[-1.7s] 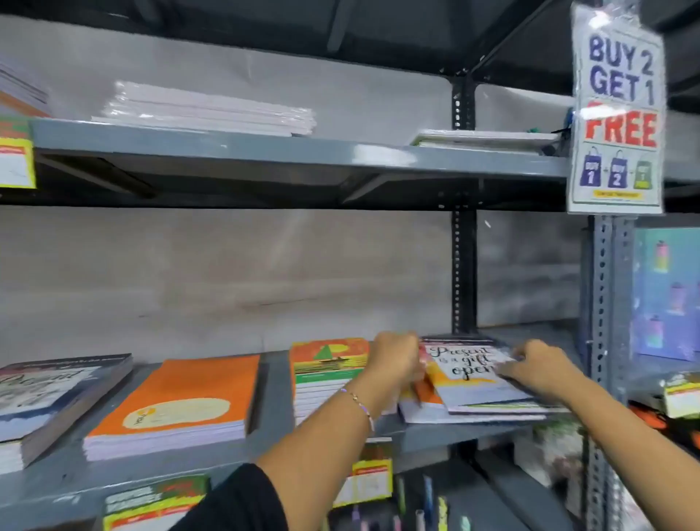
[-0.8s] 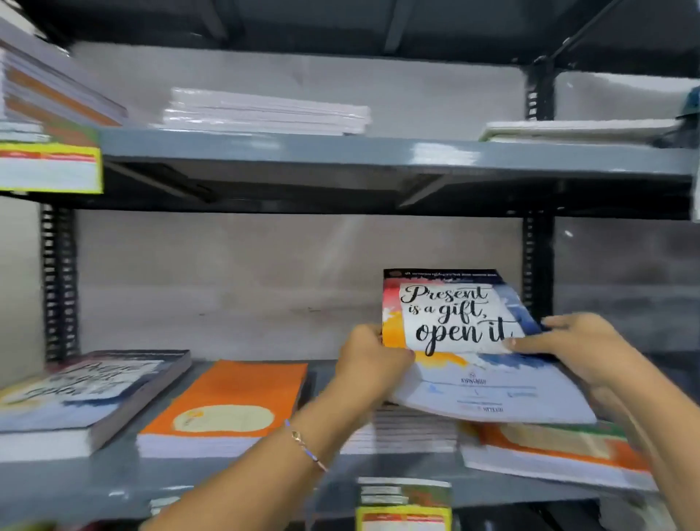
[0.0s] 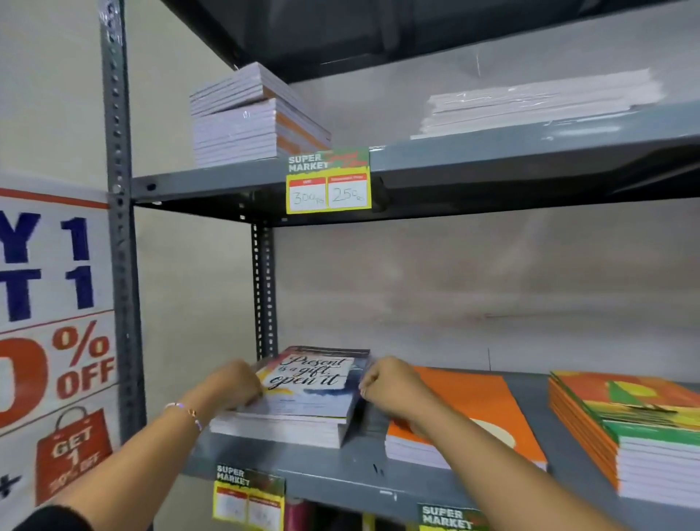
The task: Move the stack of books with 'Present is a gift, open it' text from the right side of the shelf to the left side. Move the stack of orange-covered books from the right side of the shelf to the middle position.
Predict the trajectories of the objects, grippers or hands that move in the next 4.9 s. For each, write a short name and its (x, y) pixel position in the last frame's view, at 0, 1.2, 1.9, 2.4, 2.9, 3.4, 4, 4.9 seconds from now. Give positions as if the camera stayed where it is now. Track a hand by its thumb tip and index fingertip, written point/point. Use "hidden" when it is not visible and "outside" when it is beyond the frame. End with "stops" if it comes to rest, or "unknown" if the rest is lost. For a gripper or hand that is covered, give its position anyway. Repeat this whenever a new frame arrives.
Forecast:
colorful sailboat notebook: hidden outside (664, 403) (654, 405) (637, 403) stops
orange notebook with cream label: outside outside outside outside outside outside (474, 390) (452, 412)
left hand: (250, 399)/(250, 405) outside outside outside outside outside (397, 390)/(396, 398) outside
right hand: (369, 385)/(363, 388) outside outside/(691, 411) outside outside unknown

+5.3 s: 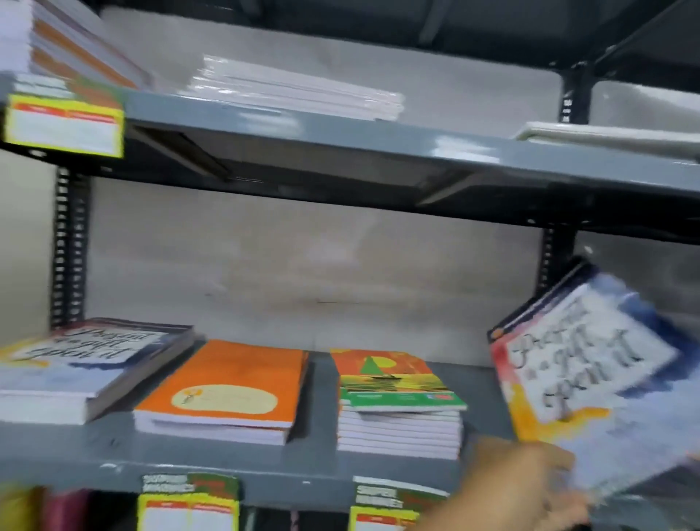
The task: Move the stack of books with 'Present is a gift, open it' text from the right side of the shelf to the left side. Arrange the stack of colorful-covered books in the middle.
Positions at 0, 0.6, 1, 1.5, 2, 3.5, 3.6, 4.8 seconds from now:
'Present is a gift' notebook: (371, 398) (204, 363) (124, 346) (94, 344) stops

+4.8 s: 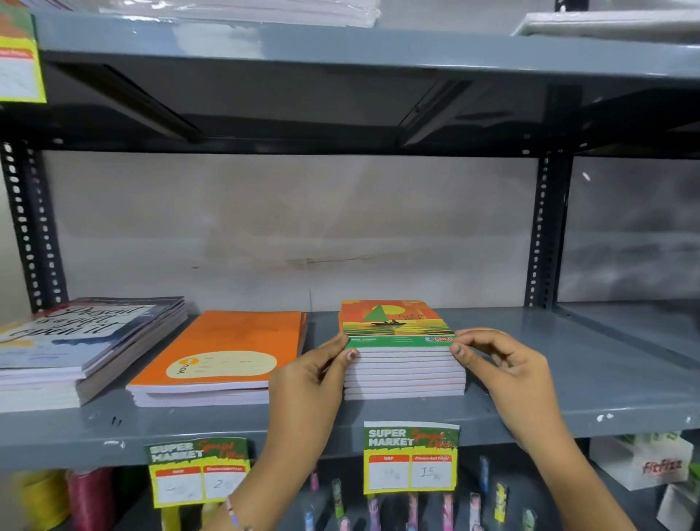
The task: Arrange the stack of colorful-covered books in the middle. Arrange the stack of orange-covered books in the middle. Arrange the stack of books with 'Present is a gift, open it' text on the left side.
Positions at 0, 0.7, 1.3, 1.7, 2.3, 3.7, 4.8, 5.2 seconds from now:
colorful sailboat notebook: (394, 323) (417, 312) stops
'Present is a gift' notebook: (83, 331) (83, 331) (83, 331) (83, 331) (83, 331) (124, 327) stops
left hand: (352, 354)/(345, 333) (165, 396)/(156, 353) (156, 396)/(147, 360) (160, 394)/(142, 346) (147, 388)/(147, 368) outside outside outside
right hand: (458, 352)/(456, 345) (245, 387)/(267, 349) (259, 391)/(276, 356) (262, 396)/(281, 351) (269, 390)/(280, 366) (41, 381)/(68, 356) (34, 399)/(86, 348) (35, 372)/(77, 349)

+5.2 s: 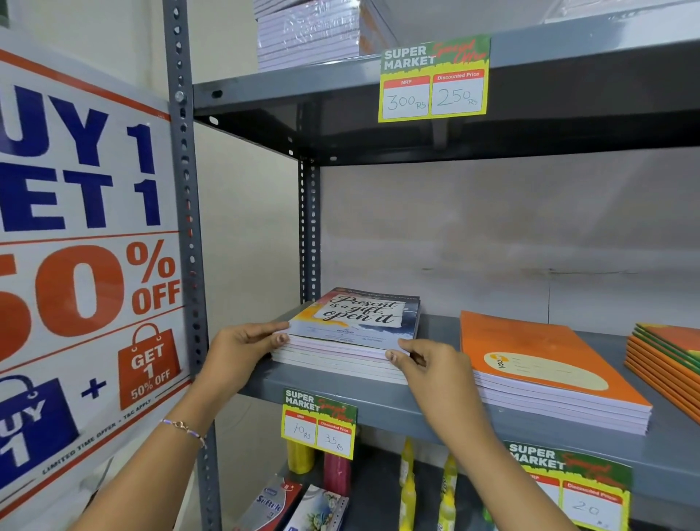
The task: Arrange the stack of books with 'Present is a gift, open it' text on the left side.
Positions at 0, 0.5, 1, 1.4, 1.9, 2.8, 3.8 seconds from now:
left hand: (286, 335)/(289, 323) (292, 345)/(286, 323) (291, 352)/(282, 335) (291, 353)/(279, 337) (292, 351)/(281, 335) (283, 335)/(284, 322) (278, 326)/(289, 328)
right hand: (390, 349)/(403, 334) (379, 360)/(396, 332) (389, 369)/(405, 329) (390, 370)/(400, 341) (390, 366)/(402, 337) (398, 350)/(402, 339) (404, 359)/(399, 348)

